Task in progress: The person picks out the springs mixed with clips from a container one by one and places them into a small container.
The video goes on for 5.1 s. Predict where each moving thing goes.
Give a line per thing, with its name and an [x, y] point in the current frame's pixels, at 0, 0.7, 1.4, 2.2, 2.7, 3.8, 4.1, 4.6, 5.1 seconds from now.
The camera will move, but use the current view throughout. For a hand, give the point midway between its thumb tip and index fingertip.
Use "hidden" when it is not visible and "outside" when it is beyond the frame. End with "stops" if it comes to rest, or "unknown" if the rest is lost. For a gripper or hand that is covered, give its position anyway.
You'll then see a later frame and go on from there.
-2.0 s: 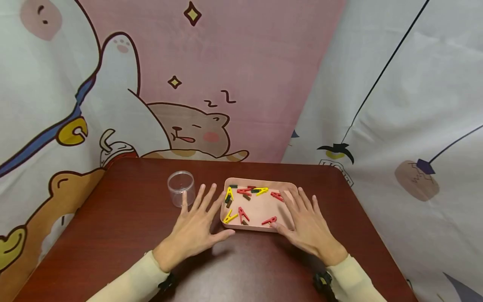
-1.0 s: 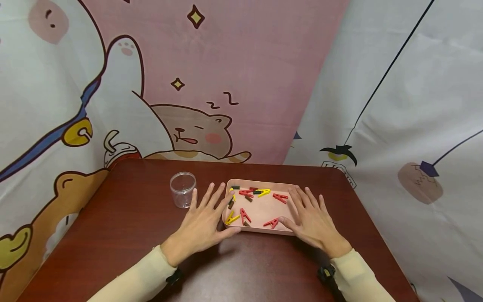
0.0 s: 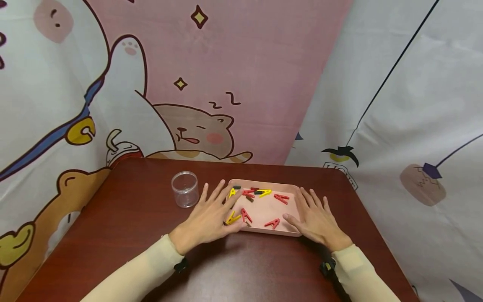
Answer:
left hand: [249, 207] [250, 205] [247, 202] [243, 200] [242, 200] [240, 206] stops

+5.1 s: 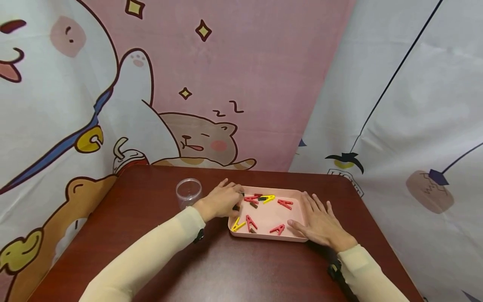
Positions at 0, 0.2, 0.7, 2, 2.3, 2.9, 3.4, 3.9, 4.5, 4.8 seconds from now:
left hand: [243, 213] [245, 213] [246, 208] [227, 197] [219, 195] [205, 191] [196, 190] [192, 188] stops

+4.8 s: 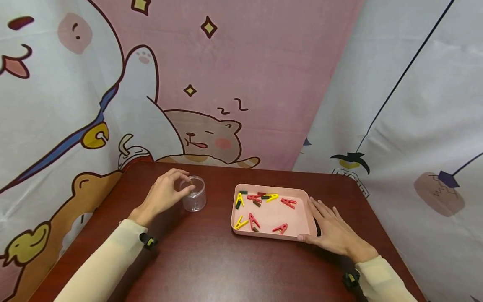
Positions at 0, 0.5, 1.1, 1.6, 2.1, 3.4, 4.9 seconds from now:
left hand: [196, 185] [196, 186] [197, 182] [199, 181] [203, 182] [222, 187] [242, 197]

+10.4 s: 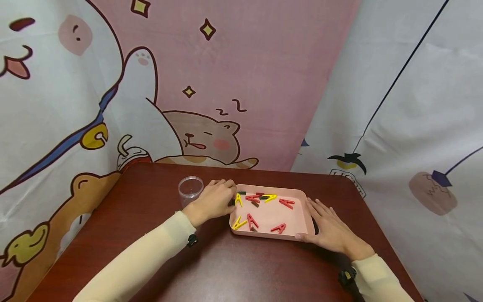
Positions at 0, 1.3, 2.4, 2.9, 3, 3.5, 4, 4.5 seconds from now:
dark green spring: [232, 202] [219, 192] [199, 183] [191, 183] [189, 182] [189, 183] [189, 184] [190, 200]
left hand: [240, 205] [225, 195] [204, 186] [195, 185] stops

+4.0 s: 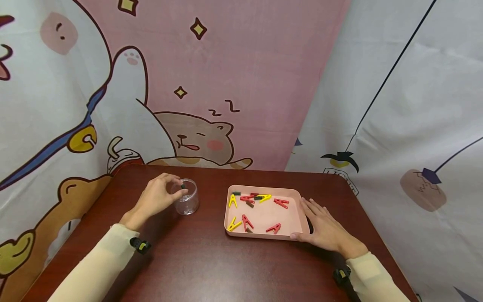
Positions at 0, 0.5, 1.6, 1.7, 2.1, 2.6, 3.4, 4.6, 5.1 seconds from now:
dark green spring: [183, 186] [183, 202] hidden hidden hidden hidden hidden hidden hidden
left hand: [189, 188] [189, 185] [201, 184] [204, 185] [214, 186] [226, 192] [242, 203] [256, 223] [255, 232]

